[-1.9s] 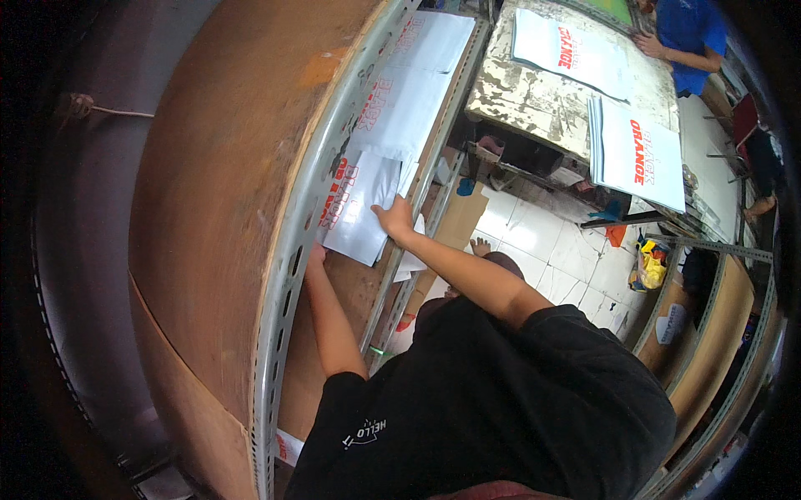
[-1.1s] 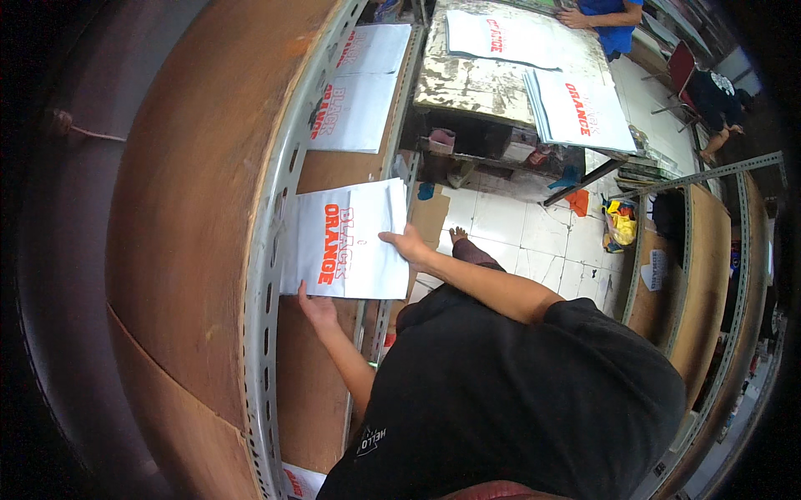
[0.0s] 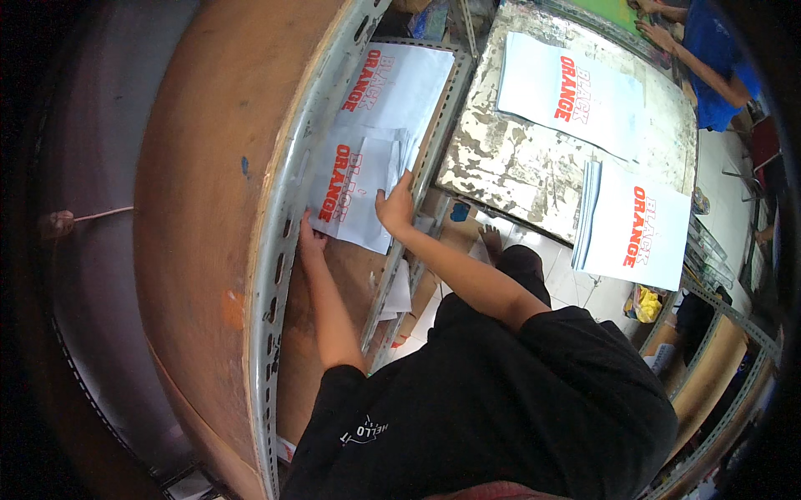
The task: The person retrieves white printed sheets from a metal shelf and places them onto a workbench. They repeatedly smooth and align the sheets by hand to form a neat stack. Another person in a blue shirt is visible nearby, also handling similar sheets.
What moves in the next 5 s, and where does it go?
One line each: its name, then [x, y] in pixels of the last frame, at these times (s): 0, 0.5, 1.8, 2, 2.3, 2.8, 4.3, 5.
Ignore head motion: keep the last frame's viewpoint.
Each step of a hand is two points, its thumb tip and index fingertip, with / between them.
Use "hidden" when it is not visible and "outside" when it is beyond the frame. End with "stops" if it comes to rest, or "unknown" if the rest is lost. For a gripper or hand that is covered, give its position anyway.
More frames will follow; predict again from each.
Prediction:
stack of white printed plastic sheets: [358, 185] [363, 176] [391, 89] [398, 98] [394, 95] [400, 163] [624, 223] [625, 221]
left hand: [308, 208]/[312, 210] [324, 198]/[326, 193] [313, 110]/[314, 109] [335, 117]/[332, 123] [344, 116]/[347, 123] [376, 197]/[379, 194] [577, 216]/[554, 195] [582, 216]/[568, 216]
right hand: [381, 194]/[408, 171] [373, 187]/[403, 168] [400, 85]/[423, 69] [413, 93]/[435, 84] [413, 94]/[434, 87] [441, 162]/[440, 161] [660, 235]/[674, 227] [657, 229]/[671, 230]

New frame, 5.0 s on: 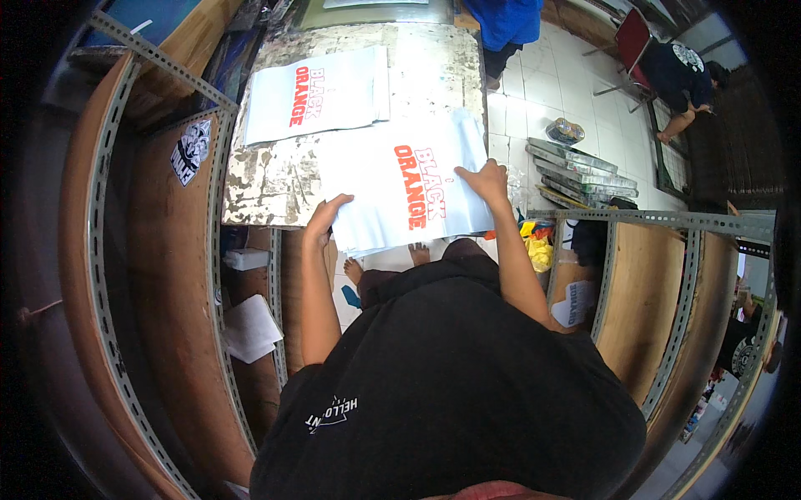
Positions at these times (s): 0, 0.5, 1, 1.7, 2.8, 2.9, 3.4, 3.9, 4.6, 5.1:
stack of white printed plastic sheets: [411, 182] [395, 193] [397, 195] [385, 203] [388, 198] [388, 184] [401, 133] [396, 143] [437, 174] [435, 168]
left hand: [350, 199]/[348, 204] [338, 216]/[336, 213] [342, 222]/[339, 215] [336, 228]/[330, 221] [335, 226]/[325, 220] [337, 215]/[327, 208] [364, 182]/[354, 181] [347, 182]/[338, 181] [425, 179]/[397, 167] [423, 180]/[396, 158]
right hand: [459, 173]/[488, 167] [445, 176]/[460, 167] [442, 182]/[443, 182] [439, 189]/[463, 167] [440, 177]/[450, 164] [443, 166]/[453, 155] [449, 165]/[461, 154] [460, 151]/[469, 146] [469, 157]/[464, 165] [456, 169]/[472, 157]

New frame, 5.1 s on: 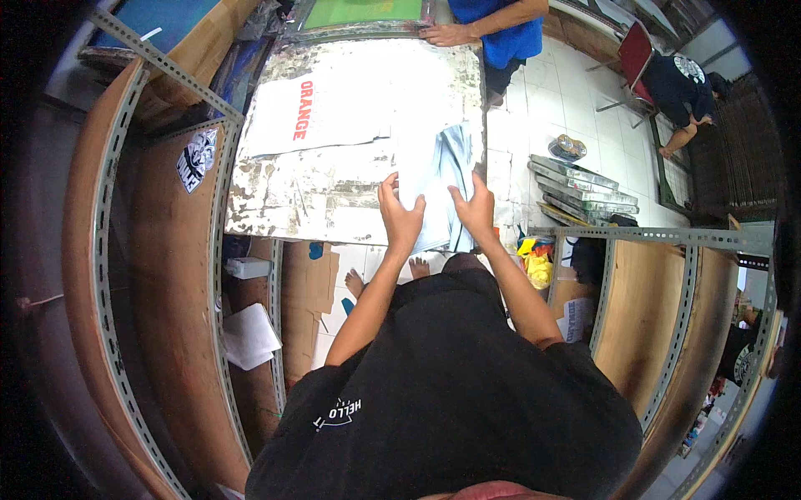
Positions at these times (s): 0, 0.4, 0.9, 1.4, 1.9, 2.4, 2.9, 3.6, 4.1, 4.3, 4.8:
stack of white printed plastic sheets: [434, 185] [411, 176] [416, 168] [428, 167] [431, 164] [422, 167] [424, 158] [418, 195] [390, 198] [391, 197] [385, 198]
left hand: [421, 197]/[396, 175] [428, 210]/[363, 176] [434, 207]/[348, 156] [437, 159]/[385, 108] [447, 163]/[399, 105] [385, 138]/[364, 96] [392, 182]/[373, 162] [440, 208]/[438, 175] [326, 198]/[301, 192] [328, 197]/[319, 200] [326, 201]/[325, 201]
right hand: [454, 186]/[471, 175] [427, 208]/[460, 173] [414, 220]/[466, 171] [412, 215]/[470, 169] [412, 214]/[471, 168] [418, 206]/[470, 165] [451, 176]/[460, 170] [453, 197]/[457, 188] [449, 190]/[453, 187] [445, 184]/[451, 184] [435, 185]/[443, 182]

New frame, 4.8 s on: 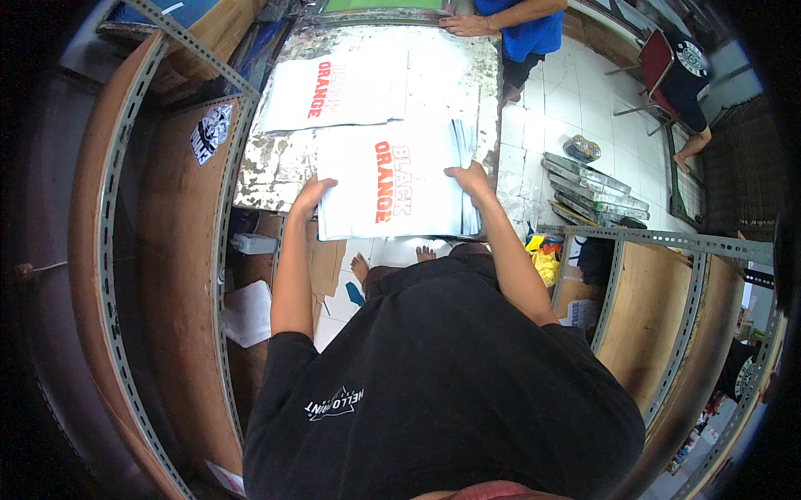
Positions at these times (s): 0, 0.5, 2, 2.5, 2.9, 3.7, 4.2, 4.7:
stack of white printed plastic sheets: [396, 180] [393, 143] [344, 90] [335, 85] [343, 100] [332, 94] [335, 69] [330, 84]
left hand: [336, 180]/[336, 181] [323, 175]/[310, 167] [282, 93]/[276, 91] [289, 88]/[282, 85] [299, 103]/[292, 105] [284, 95]/[281, 93] [281, 98]/[279, 92] [277, 87]/[276, 86]
right hand: [447, 170]/[454, 168] [460, 156]/[467, 148] [409, 77]/[417, 74] [387, 72]/[403, 72] [393, 88]/[414, 88] [382, 85]/[392, 85] [375, 81]/[395, 74] [379, 79]/[390, 80]

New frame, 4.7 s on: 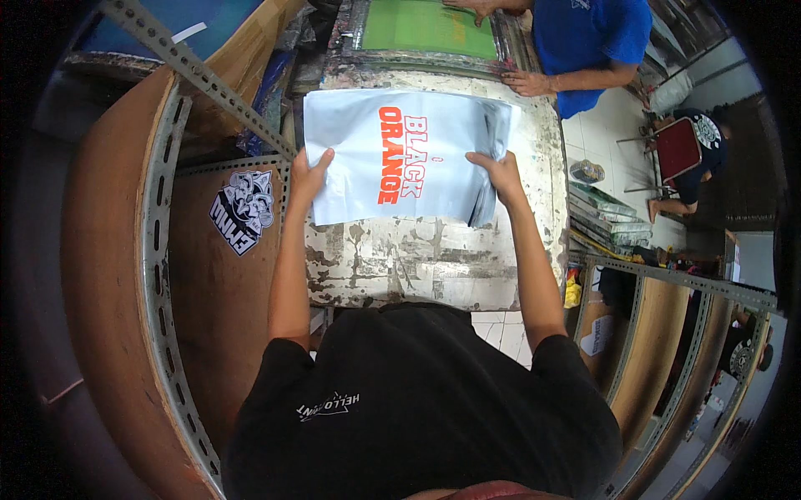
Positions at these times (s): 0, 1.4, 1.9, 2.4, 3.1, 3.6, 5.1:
stack of white printed plastic sheets: [405, 156] [401, 174] [393, 174] [391, 175] [393, 164] [397, 158] [408, 158]
left hand: [332, 155]/[324, 149] [342, 170]/[332, 167] [322, 223]/[325, 228] [352, 203]/[385, 190] [427, 225]/[386, 200] [394, 198]/[376, 174] [356, 153]/[349, 128]
right hand: [468, 158]/[472, 155] [397, 173]/[409, 135] [396, 123]/[403, 113] [391, 123]/[399, 116] [377, 186]/[364, 156] [374, 166]/[363, 137] [379, 154]/[388, 142]

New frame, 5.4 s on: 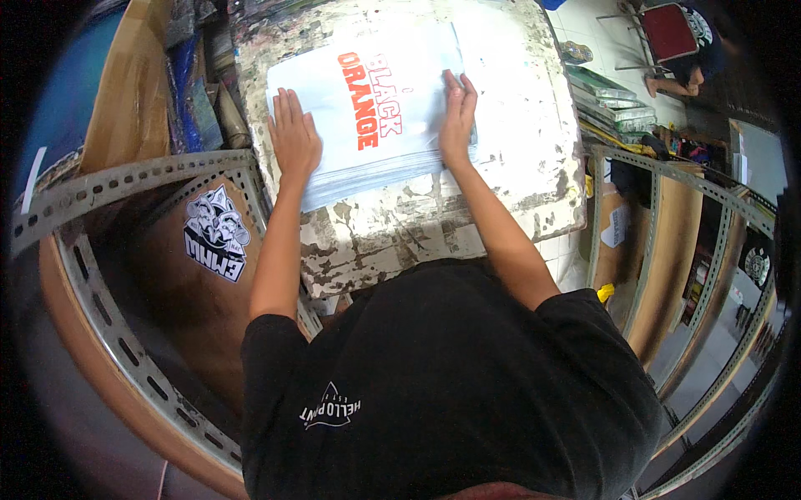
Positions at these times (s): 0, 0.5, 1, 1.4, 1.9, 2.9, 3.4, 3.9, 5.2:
stack of white printed plastic sheets: [372, 110] [367, 109] [365, 95] stops
right hand: [451, 89]/[455, 77] [320, 188]/[306, 151] [325, 164]/[309, 120] [315, 112]/[307, 66] [319, 145]/[298, 104] [369, 200]/[352, 175] [423, 248]/[408, 237] [414, 295]/[402, 293] [427, 438]/[427, 432]

